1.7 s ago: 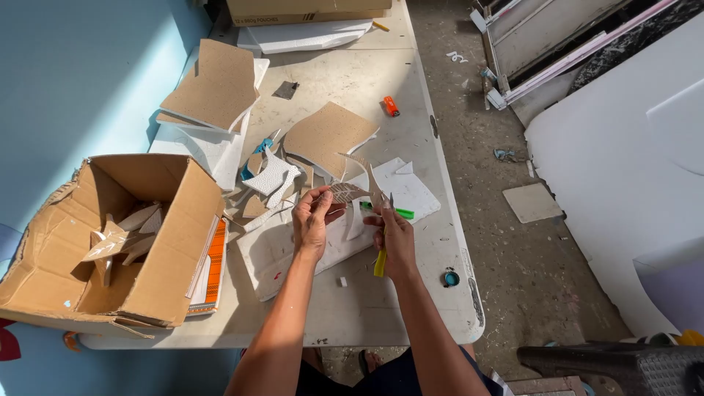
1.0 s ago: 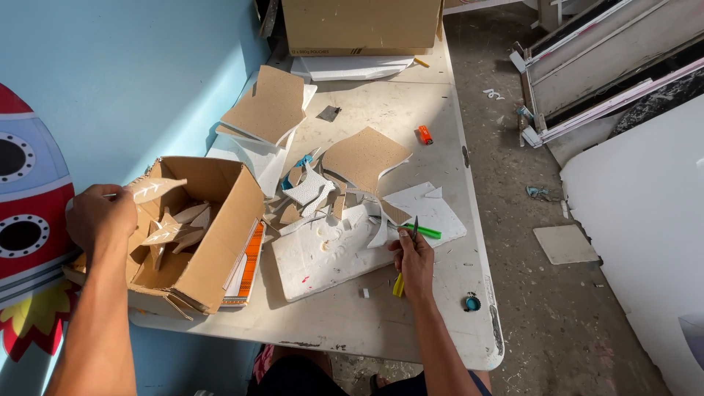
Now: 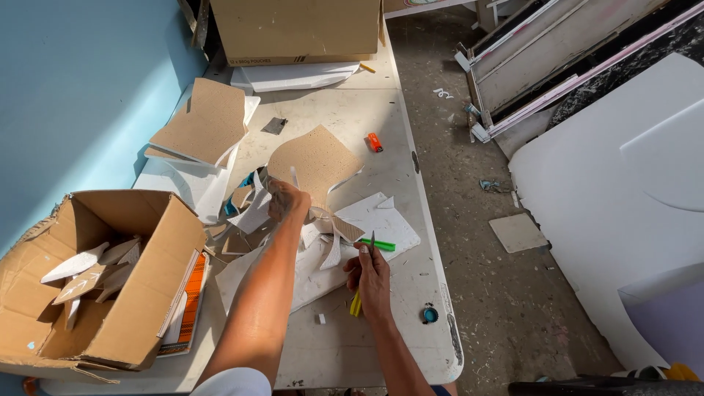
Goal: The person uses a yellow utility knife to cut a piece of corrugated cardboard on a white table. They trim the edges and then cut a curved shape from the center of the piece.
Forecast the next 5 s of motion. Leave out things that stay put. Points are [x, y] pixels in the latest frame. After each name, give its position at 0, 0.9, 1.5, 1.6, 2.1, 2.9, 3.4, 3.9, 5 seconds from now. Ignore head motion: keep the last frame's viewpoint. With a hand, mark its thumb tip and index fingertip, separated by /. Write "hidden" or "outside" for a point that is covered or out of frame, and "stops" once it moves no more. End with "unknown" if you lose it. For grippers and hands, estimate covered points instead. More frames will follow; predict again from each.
yellow utility knife: [363, 280] [361, 286] [354, 298] [353, 301] [413, 301] [436, 257] [405, 272] [407, 267] [404, 264]
large corrugated cardboard sheet: [316, 162] [316, 162] [336, 179] [338, 178] [366, 222] [365, 210] [389, 206] [399, 208] [399, 210]
left hand: [310, 207]/[279, 185] [317, 209]/[301, 206] [312, 202]/[304, 187] [317, 202]/[308, 184] [326, 281]/[319, 260] [339, 242]/[335, 241] [368, 238]/[358, 242] [380, 238]/[370, 229] [379, 238]/[369, 228]
right hand: [364, 246]/[353, 247] [365, 249]/[356, 247] [353, 263]/[347, 258] [350, 264]/[344, 262] [416, 265]/[417, 258] [431, 255]/[438, 239] [403, 285]/[409, 268] [409, 285]/[412, 264] [405, 280]/[405, 263]

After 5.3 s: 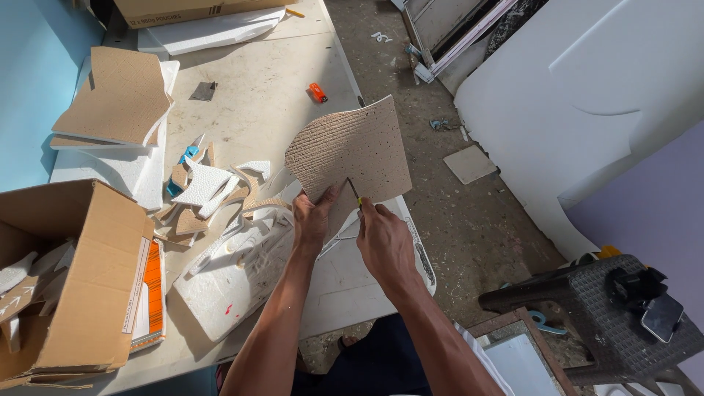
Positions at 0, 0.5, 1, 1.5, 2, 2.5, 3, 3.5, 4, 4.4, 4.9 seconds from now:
yellow utility knife: [361, 205] [357, 195] [357, 188] [363, 202] [362, 202] [358, 207] [355, 213] [353, 222] [359, 216] [354, 220] [356, 229]
large corrugated cardboard sheet: [350, 154] [351, 152] [346, 148] [350, 148] [349, 147] [345, 147] [341, 149] [341, 147] [341, 142] [343, 137] [342, 136]
left hand: [338, 190]/[326, 184] [341, 186]/[333, 183] [348, 189]/[338, 185] [348, 191]/[338, 186] [340, 196]/[332, 191] [335, 199]/[327, 195] [339, 193]/[330, 192] [334, 199]/[327, 197] [346, 202]/[334, 190] stops
right hand: [366, 216]/[360, 204] [364, 209]/[358, 198] [362, 202]/[357, 191] [370, 216]/[362, 204] [369, 215]/[362, 205] [364, 222]/[359, 211] [361, 227]/[356, 217] [359, 235]/[356, 224] [364, 229]/[362, 216] [362, 232]/[358, 221] [362, 243]/[359, 232]

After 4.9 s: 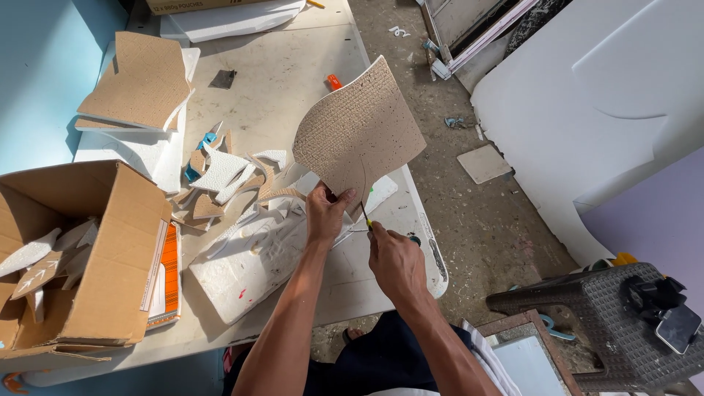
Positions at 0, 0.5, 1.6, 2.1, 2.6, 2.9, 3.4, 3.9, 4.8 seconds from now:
yellow utility knife: [370, 223] [371, 231] [430, 149] [423, 210] [375, 182] [353, 176] [351, 173] [352, 171] [347, 151]
large corrugated cardboard sheet: [359, 130] [352, 129] [386, 198] [345, 212] [348, 243] [348, 249] [354, 249] [354, 249] [335, 219]
left hand: [357, 191]/[345, 180] [355, 189]/[342, 181] [349, 197]/[342, 180] [313, 160]/[296, 147] [338, 186]/[337, 182] [337, 190]/[339, 185] [344, 193]/[342, 190] [346, 194]/[343, 191] [314, 162]/[319, 161]
right hand: [375, 237]/[372, 226] [375, 243]/[372, 232] [416, 166]/[428, 143] [412, 200]/[403, 218] [382, 197]/[380, 185] [369, 186]/[356, 173] [362, 172]/[362, 176] [364, 165]/[366, 170] [357, 164]/[350, 152]

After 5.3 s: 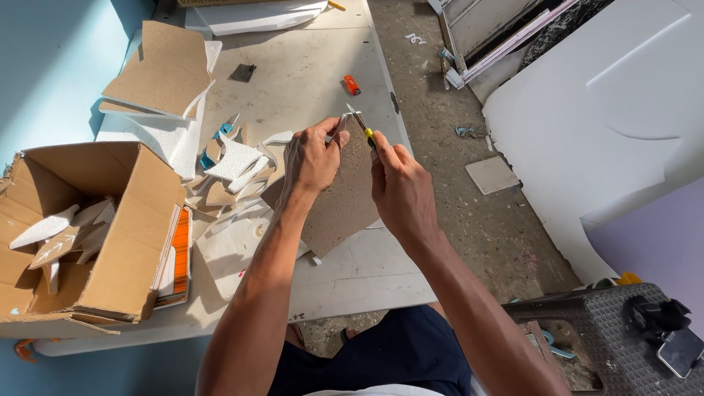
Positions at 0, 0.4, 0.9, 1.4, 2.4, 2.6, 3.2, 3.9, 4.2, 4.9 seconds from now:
yellow utility knife: [368, 134] [369, 144] [361, 162] [357, 181] [360, 184] [360, 183] [361, 186] [351, 180] [355, 187] [356, 194]
large corrugated cardboard sheet: [336, 192] [347, 211] [348, 234] [353, 250] [350, 251] [351, 251] [349, 251] [350, 239] stops
left hand: [343, 135]/[349, 130] [348, 146]/[351, 144] [345, 170]/[349, 170] [345, 190]/[346, 191] [347, 196]/[343, 194] [347, 196]/[343, 194] [347, 195]/[344, 193] [346, 193]/[339, 191] [344, 195]/[336, 191] [341, 193]/[334, 189]
right hand: [379, 156]/[373, 135] [378, 162]/[371, 145] [377, 172]/[374, 177] [374, 181]/[369, 188] [375, 181]/[390, 197] [376, 183]/[390, 198] [372, 190]/[387, 206] [361, 188]/[373, 198] [366, 192]/[381, 207] [365, 202]/[376, 215]

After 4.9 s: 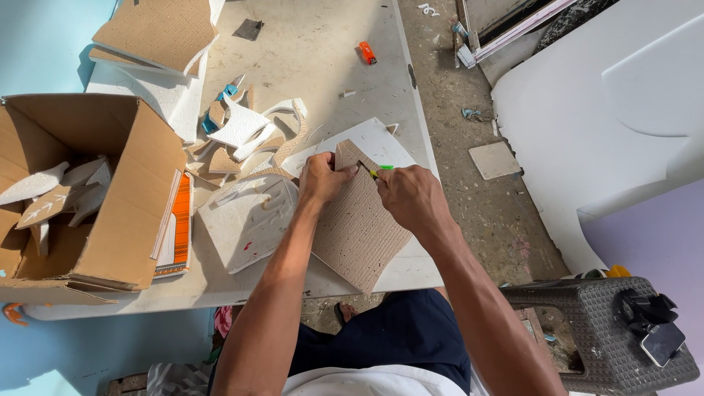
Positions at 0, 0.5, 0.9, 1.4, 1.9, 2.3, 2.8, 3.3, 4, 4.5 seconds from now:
yellow utility knife: [374, 174] [363, 155] [364, 160] [361, 164] [363, 168] [370, 168] [367, 170] [367, 175] stops
large corrugated cardboard sheet: [359, 218] [361, 200] [359, 199] [360, 197] [364, 194] [372, 185] [366, 189] stops
left hand: [355, 171]/[346, 167] [352, 162]/[337, 153] [349, 163]/[335, 152] [345, 163]/[332, 155] [347, 160]/[330, 152] [348, 160]/[336, 159] [347, 164]/[332, 166] [341, 163]/[327, 166] stops
right hand: [383, 184]/[393, 198] [376, 169]/[384, 182] [373, 171]/[377, 180] [371, 175]/[376, 187] [371, 176]/[374, 184] [383, 179]/[377, 171] [377, 181]/[371, 174] [382, 189]/[373, 186] [376, 187]/[372, 195] [389, 180]/[390, 197]

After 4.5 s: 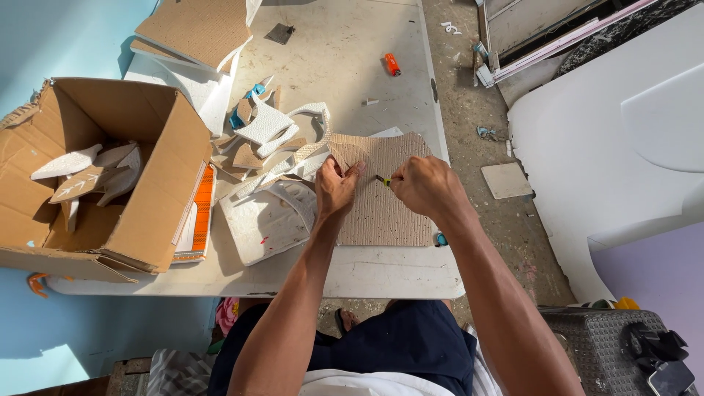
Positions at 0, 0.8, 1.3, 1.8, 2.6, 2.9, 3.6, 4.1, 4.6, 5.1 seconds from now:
yellow utility knife: [387, 181] [408, 177] [433, 173] [444, 162] [448, 162] [447, 157] [412, 154] [383, 160] [389, 198] [375, 196]
large corrugated cardboard sheet: [382, 189] [377, 170] [376, 129] [384, 122] [389, 123] [392, 116] [358, 145] stops
plain leaf-shaped cardboard cutout: hidden hidden hidden [333, 150] [342, 155] [338, 151] [333, 144] [356, 180] [345, 180] [346, 179]
left hand: [361, 165]/[346, 169] [353, 154]/[335, 158] [336, 148]/[324, 152] [330, 146]/[324, 149] [327, 158]/[324, 166] [326, 155]/[323, 168] [330, 164]/[329, 168] [354, 173]/[349, 170] [339, 173]/[335, 173] [340, 174]/[336, 172]
right hand: [408, 186]/[408, 202] [427, 181]/[425, 184] [410, 178]/[420, 186] [416, 167]/[428, 175] [421, 167]/[430, 174] [421, 163]/[431, 167] [386, 161]/[394, 165] [372, 164]/[375, 164] [394, 188]/[383, 182] [370, 172]/[363, 176]

